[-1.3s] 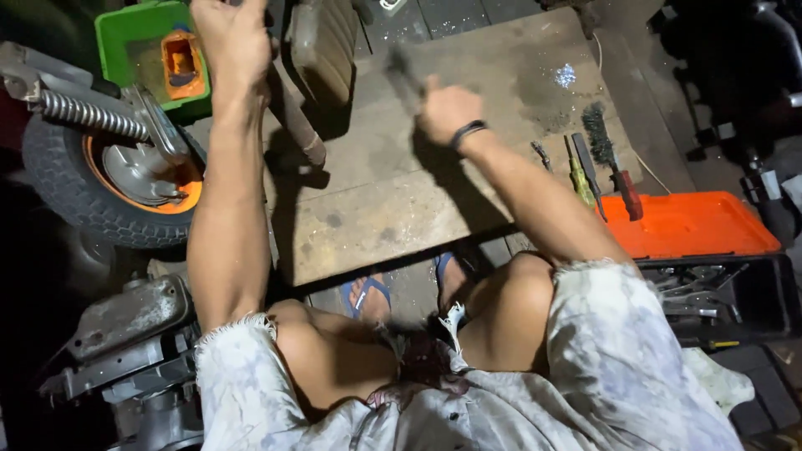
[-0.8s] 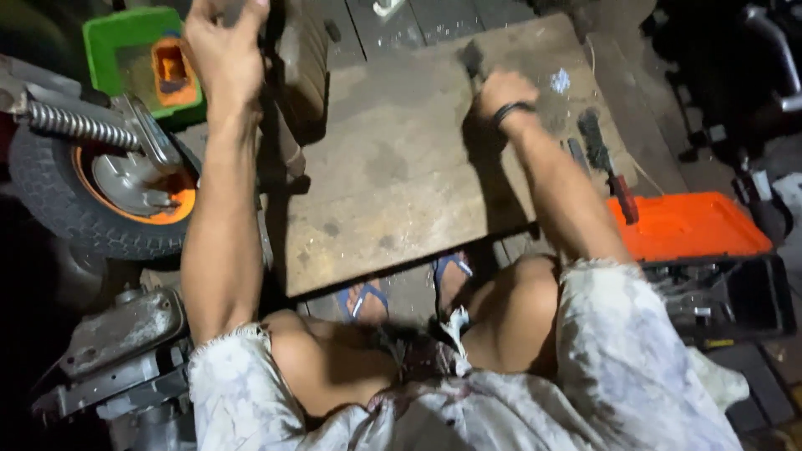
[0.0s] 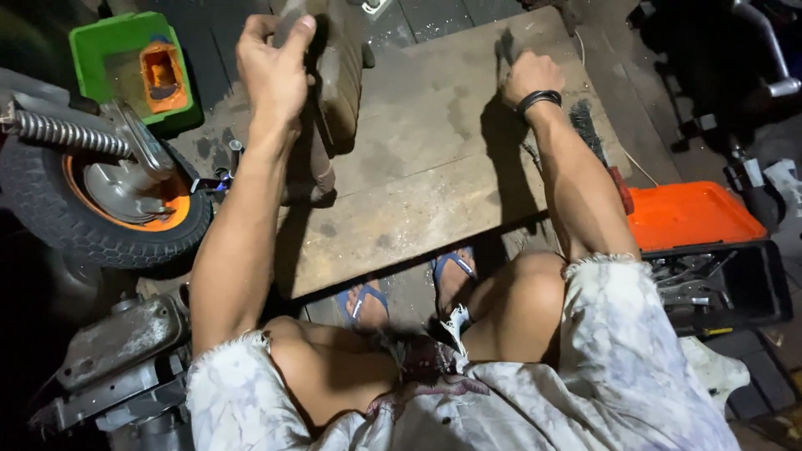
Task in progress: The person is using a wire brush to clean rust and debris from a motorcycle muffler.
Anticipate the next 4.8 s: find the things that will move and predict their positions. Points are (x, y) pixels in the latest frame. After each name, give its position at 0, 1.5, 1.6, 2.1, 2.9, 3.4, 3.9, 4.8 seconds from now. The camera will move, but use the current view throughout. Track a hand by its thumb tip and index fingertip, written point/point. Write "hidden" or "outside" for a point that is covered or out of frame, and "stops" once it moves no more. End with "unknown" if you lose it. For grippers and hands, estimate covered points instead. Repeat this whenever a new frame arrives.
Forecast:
rusty muffler with curved pipe: (331, 78) (337, 84) (338, 82) (339, 81) (343, 81) (343, 79) (346, 80) (349, 81)
small black brush: (508, 53) (436, 102) (470, 89) (456, 92) (509, 93) (482, 107) (448, 136) (511, 110)
left hand: (304, 24)/(291, 28) (308, 22)/(289, 30) (307, 22)/(286, 32) (308, 23)/(289, 27) (308, 20)/(290, 26) (306, 16)/(291, 15) (308, 13)/(293, 17) (311, 17)/(296, 10)
right hand: (519, 76)/(526, 76) (461, 127)/(470, 119) (497, 105)/(503, 107) (482, 121)/(495, 123) (528, 118)/(541, 114) (505, 128)/(519, 127) (476, 154)/(482, 141) (544, 136)/(555, 138)

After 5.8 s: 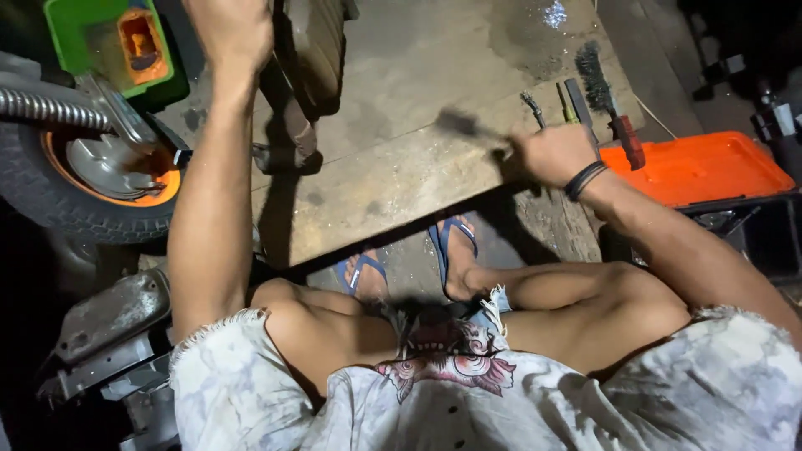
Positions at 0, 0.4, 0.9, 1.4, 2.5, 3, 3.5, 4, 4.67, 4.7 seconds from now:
rusty muffler with curved pipe: (309, 53) (320, 22) (313, 46) (316, 53) (302, 56) (303, 44) (309, 45) (310, 55) stops
small black brush: (471, 129) (446, 171) (465, 149) (526, 103) (427, 129) (483, 62) (488, 68) (463, 87) (494, 37) (476, 43)
left hand: outside (268, 40)/(250, 55) outside outside/(257, 3) outside/(260, 20) outside/(244, 8) outside outside outside outside
right hand: (519, 150)/(532, 155) (501, 169)/(500, 164) (528, 161)/(526, 150) (566, 128)/(577, 120) (479, 141)/(483, 133) (519, 115)/(528, 93) (516, 107)/(531, 88) (496, 109)/(506, 103) (512, 71)/(529, 60) (504, 71)/(520, 60)

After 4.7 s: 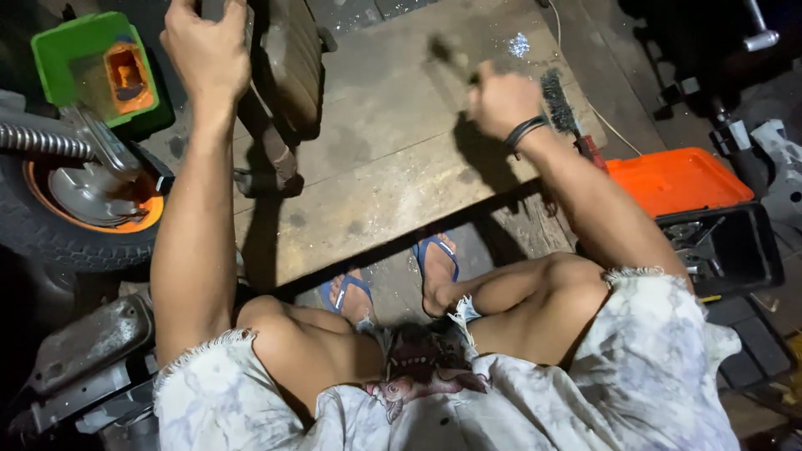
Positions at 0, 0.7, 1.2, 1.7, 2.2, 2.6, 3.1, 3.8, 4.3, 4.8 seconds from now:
rusty muffler with curved pipe: (287, 71) (283, 65) (290, 59) (293, 61) (295, 57) (293, 59) (295, 59) stops
small black brush: (451, 60) (386, 78) (447, 112) (467, 105) (506, 102) (514, 81) (485, 122) (529, 99) (523, 95) (477, 99)
right hand: (478, 86)/(493, 75) (418, 101)/(428, 94) (486, 134)/(494, 132) (508, 126)/(512, 120) (547, 119)/(552, 116) (554, 115)/(555, 109) (522, 144)/(536, 144) (561, 128)/(572, 129) (561, 108)/(575, 116) (519, 113)/(529, 111)

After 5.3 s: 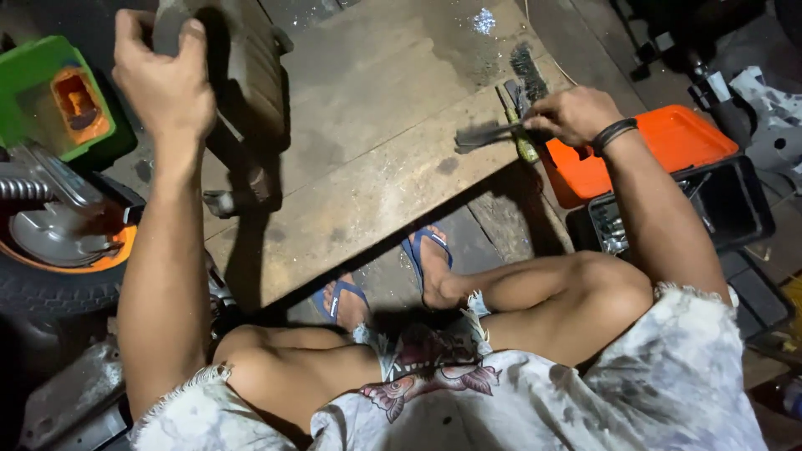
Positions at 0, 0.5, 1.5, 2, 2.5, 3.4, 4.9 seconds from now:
rusty muffler with curved pipe: (244, 78) (249, 79) (256, 75) (285, 108) (287, 143) (292, 150) (324, 160)
small black brush: (489, 132) (499, 94) (415, 115) (405, 111) (421, 127) stops
left hand: (190, 23)/(170, 27) (194, 23)/(175, 30) (285, 94)/(248, 73) (370, 139)/(347, 121) (352, 229)/(344, 200) (266, 241)/(241, 244) (238, 179)/(220, 144)
right hand: (529, 123)/(535, 119) (537, 85)/(548, 79) (454, 139)/(458, 122) (425, 151)/(429, 138) (355, 192)/(371, 187) (348, 97)/(355, 84) (379, 189)/(384, 189)

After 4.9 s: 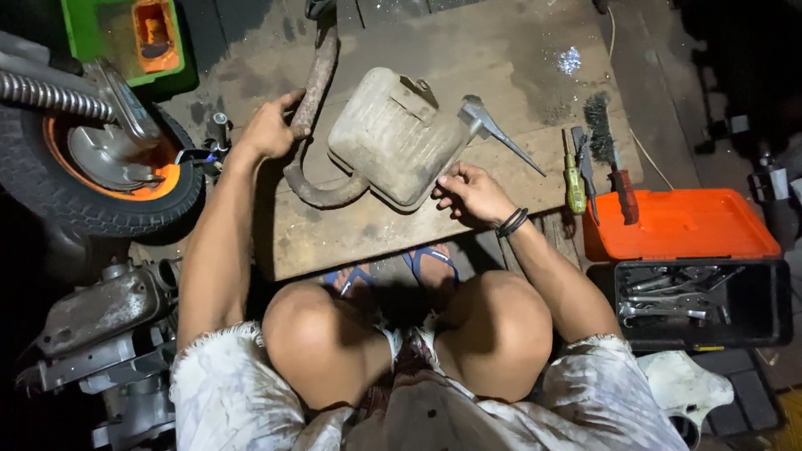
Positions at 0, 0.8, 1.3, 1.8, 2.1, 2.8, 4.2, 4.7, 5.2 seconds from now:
small black brush: (494, 129) (489, 122) (506, 113) (494, 116) stops
red-handled wire brush: (610, 155) (610, 155) (610, 155) (610, 155) (610, 155) (606, 161) (472, 123) (439, 233) (418, 191)
left hand: (309, 134)/(302, 97) (363, 201)/(339, 185) (361, 205)/(341, 188) (365, 200)/(344, 184) (368, 196)/(345, 180) (357, 190)/(341, 182) (347, 209)/(337, 189) (357, 206)/(342, 182) (369, 198)/(345, 189)
right hand: (440, 179)/(443, 181) (519, 153)/(533, 147) (531, 150)/(543, 144) (550, 149)/(558, 142) (599, 154)/(613, 151) (609, 177)/(631, 170) (498, 118)/(503, 74) (486, 222)/(478, 195) (485, 200)/(465, 168)

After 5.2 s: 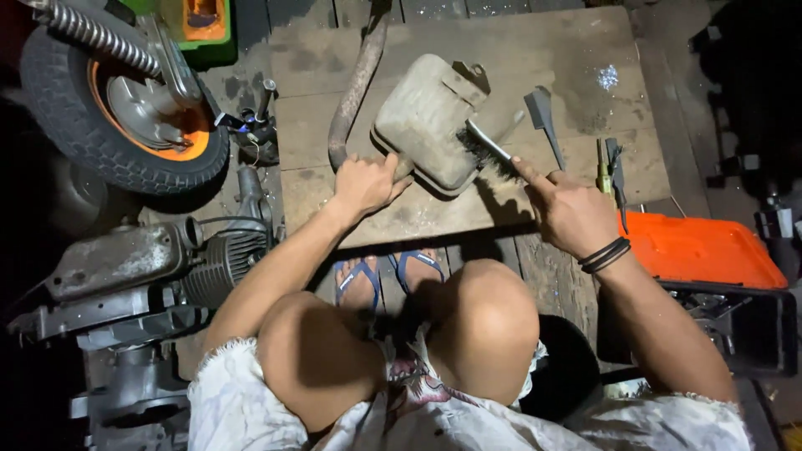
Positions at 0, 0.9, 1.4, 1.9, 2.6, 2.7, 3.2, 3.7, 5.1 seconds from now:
red-handled wire brush: (501, 157) (472, 75) (506, 92) (496, 85) (512, 89) (512, 88) (505, 82) (469, 58) (510, 89)
right hand: (534, 191)/(517, 156) (513, 120)/(488, 79) (537, 147)/(518, 110) (526, 132)/(504, 94) (539, 140)/(518, 111) (537, 139)/(517, 110) (526, 129)/(508, 98) (488, 98)/(472, 72) (527, 137)/(509, 98)

